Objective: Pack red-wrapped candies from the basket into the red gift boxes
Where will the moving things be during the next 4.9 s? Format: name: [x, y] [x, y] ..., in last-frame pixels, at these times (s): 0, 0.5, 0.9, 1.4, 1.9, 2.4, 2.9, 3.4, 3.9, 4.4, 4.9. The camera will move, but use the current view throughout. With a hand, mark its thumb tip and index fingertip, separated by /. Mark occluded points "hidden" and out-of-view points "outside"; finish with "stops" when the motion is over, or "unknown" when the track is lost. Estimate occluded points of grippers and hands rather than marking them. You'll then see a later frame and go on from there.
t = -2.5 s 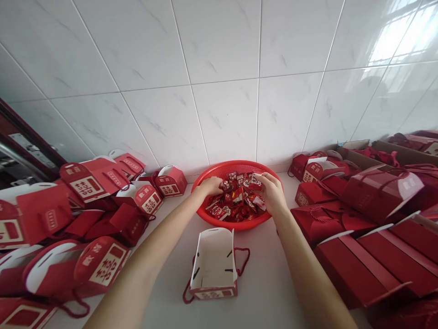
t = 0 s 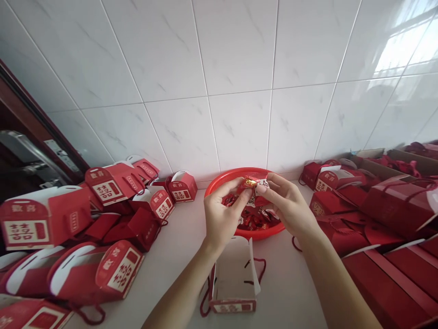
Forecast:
handful of red and white wrapped candies: [262, 187] [266, 193] [261, 196] [258, 198] [257, 199] [257, 199] [258, 198] [259, 197] [259, 192] [262, 192] [279, 186]
gold and red wrapped candy: [250, 184] [251, 191] [246, 195] [244, 200] [243, 200] [244, 200] [245, 199] [245, 198] [241, 191] [249, 194] hidden
left hand: [251, 188]/[249, 178] [252, 193]/[249, 183] [246, 190]/[245, 192] [243, 191]/[246, 196] [242, 193]/[246, 197] [243, 194]/[247, 199] [244, 192]/[246, 197] [244, 192]/[247, 192] [239, 186]/[240, 187] [246, 189]/[246, 185] [232, 193]/[237, 192]
right hand: [259, 186]/[257, 186] [256, 194]/[259, 191] [248, 205]/[251, 195] [246, 213]/[249, 201] [245, 215]/[249, 202] [246, 215]/[251, 202] [247, 213]/[251, 202] [248, 213]/[249, 199] [253, 188]/[255, 190] [249, 196]/[254, 191] [271, 184]/[277, 182]

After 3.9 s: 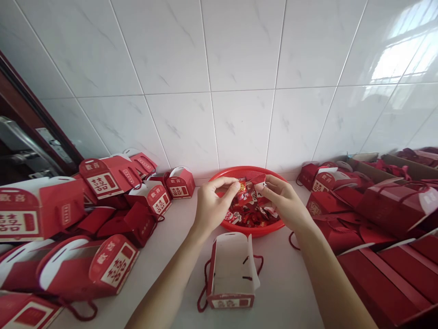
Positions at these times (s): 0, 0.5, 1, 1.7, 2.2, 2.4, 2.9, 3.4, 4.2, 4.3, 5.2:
handful of red and white wrapped candies: [261, 188] [263, 189] [279, 185] [279, 184] [279, 183] [279, 184] [280, 184] [285, 183] [292, 183] stops
left hand: [240, 182]/[241, 183] [247, 186]/[247, 182] [231, 190]/[236, 189] [248, 206]/[251, 197] [241, 190]/[238, 192] [234, 187]/[237, 182] [240, 222]/[243, 217] [236, 228]/[238, 225] [250, 194]/[255, 197] [254, 192]/[258, 194] [269, 184]/[263, 184]
right hand: [255, 184]/[256, 187] [250, 192]/[255, 188] [271, 181]/[277, 180] [271, 181]/[277, 180] [271, 180]/[276, 179] [270, 181]/[276, 180] [270, 181]/[275, 180] [277, 179]/[283, 181] [284, 179]/[291, 181] stops

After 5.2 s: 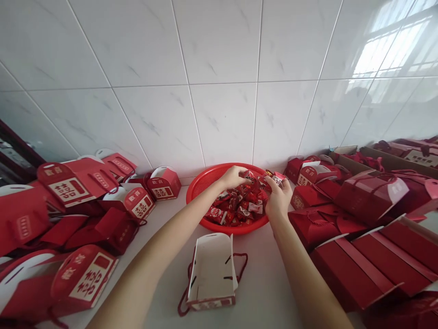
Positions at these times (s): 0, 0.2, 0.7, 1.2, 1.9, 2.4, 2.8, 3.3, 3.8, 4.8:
red gift box with cord handles: [213, 274] [213, 274] [213, 274] [213, 274] [213, 282] [212, 285] [213, 281] [211, 282] [210, 280] [205, 287]
handful of red and white wrapped candies: [275, 179] [270, 179] [240, 193] [204, 266] [208, 253] [206, 271] [204, 266] [205, 267] [197, 274] [195, 294]
small dark red wrapped candy: [244, 175] [225, 175] hidden hidden hidden hidden hidden hidden hidden hidden
left hand: [253, 182]/[247, 181] [239, 181]/[238, 178] [212, 215]/[216, 216] [200, 271]/[212, 270] [196, 315]/[209, 257] [191, 315]/[212, 252] [192, 316]/[204, 259] [191, 315]/[211, 248] [190, 301]/[206, 249] [187, 288]/[200, 256]
right hand: [267, 175]/[274, 177] [262, 176]/[268, 176] [233, 194]/[237, 184] [207, 282]/[205, 266] [211, 257]/[205, 251] [212, 277]/[192, 271] [211, 260]/[199, 256] [214, 264]/[194, 257] [213, 258]/[195, 257] [219, 253]/[208, 254]

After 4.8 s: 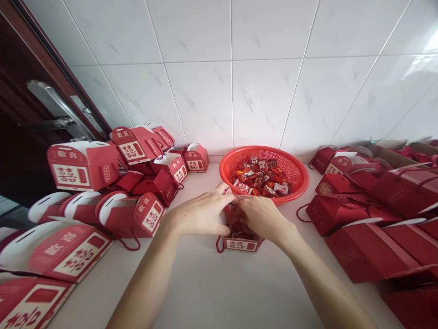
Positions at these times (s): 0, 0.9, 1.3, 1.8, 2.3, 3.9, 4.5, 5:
red snack packet with black lettering: hidden [238, 189] [245, 190] [246, 209] [249, 215] [246, 233] [242, 233] [245, 230]
left hand: [228, 231]/[235, 212] [238, 195]/[249, 190] [234, 200]/[237, 195] [223, 213]/[224, 220] [223, 211]/[234, 211] [228, 209]/[234, 212] [228, 210]/[233, 212] [227, 212]/[229, 216]
right hand: [250, 214]/[239, 215] [242, 199]/[244, 188] [250, 200]/[249, 189] [254, 216]/[248, 208] [260, 220]/[246, 217] [252, 223]/[247, 230] [248, 234]/[246, 239] [264, 223]/[251, 225]

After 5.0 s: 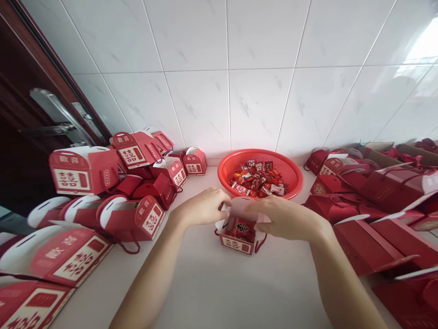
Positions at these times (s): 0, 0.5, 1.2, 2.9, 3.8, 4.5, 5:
red gift box with cord handles: [240, 232] [242, 235] [240, 236] [239, 235] [224, 231] [238, 234] [238, 234]
left hand: [226, 213]/[227, 217] [224, 220]/[222, 227] [223, 219]/[222, 226] [223, 220]/[224, 224] [202, 216]/[211, 215] [223, 222]/[227, 222] [223, 223]/[229, 220]
right hand: [261, 222]/[249, 224] [250, 234]/[246, 240] [250, 237]/[247, 246] [262, 226]/[243, 215] [242, 215]/[234, 219] [254, 216]/[252, 219] [259, 217]/[263, 212]

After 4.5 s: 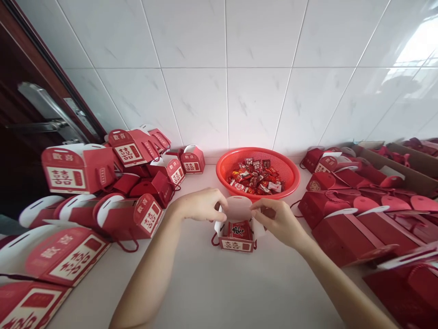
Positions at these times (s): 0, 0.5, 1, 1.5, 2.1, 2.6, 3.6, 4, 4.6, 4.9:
red gift box with cord handles: [237, 229] [237, 229] [248, 231] stops
left hand: [222, 219]/[226, 219] [223, 219]/[229, 217] [241, 226]/[242, 216] [246, 236]/[258, 205] [243, 232]/[246, 223] [244, 249]/[246, 220] [243, 230]/[242, 228] [242, 228]/[238, 226] [244, 230]/[243, 210] [244, 231]/[242, 216]
right hand: [253, 212]/[251, 215] [258, 213]/[262, 208] [263, 213]/[266, 212] [257, 220]/[254, 229] [255, 221]/[255, 231] [259, 221]/[254, 228] [256, 222]/[257, 234] [257, 221]/[254, 221] [256, 222]/[262, 225] [259, 217]/[266, 223]

